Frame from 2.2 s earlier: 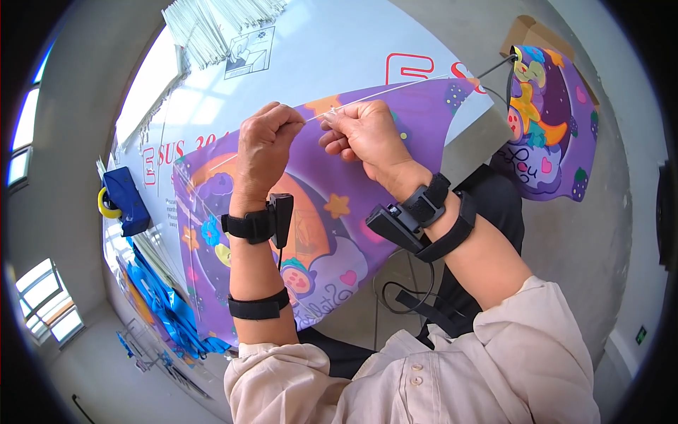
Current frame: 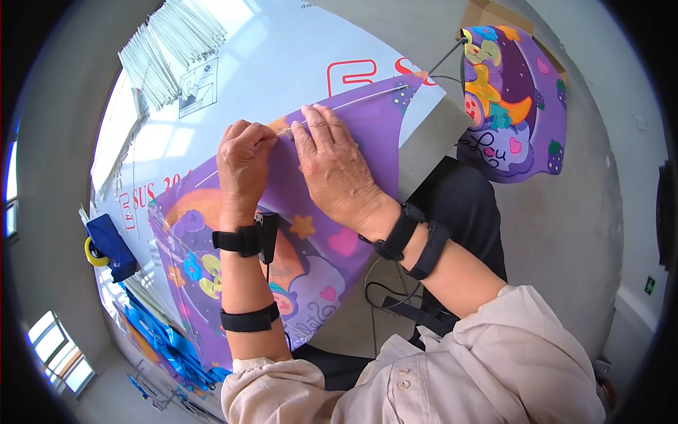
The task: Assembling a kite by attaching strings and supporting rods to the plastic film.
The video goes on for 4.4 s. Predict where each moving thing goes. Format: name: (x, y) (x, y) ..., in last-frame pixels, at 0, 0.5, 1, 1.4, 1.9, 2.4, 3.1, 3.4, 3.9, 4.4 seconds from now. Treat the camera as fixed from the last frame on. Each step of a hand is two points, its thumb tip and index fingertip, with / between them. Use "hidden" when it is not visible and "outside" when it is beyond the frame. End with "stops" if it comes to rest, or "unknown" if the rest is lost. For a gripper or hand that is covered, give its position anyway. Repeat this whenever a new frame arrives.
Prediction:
right hand: (308, 153)/(306, 121) (307, 155)/(305, 119) (305, 162)/(300, 119) (297, 115)/(299, 113) (291, 116)/(292, 118) (287, 119)/(290, 121) (289, 119)/(289, 120) (288, 119)/(288, 121) (285, 120)/(287, 123) (295, 122)/(294, 120)

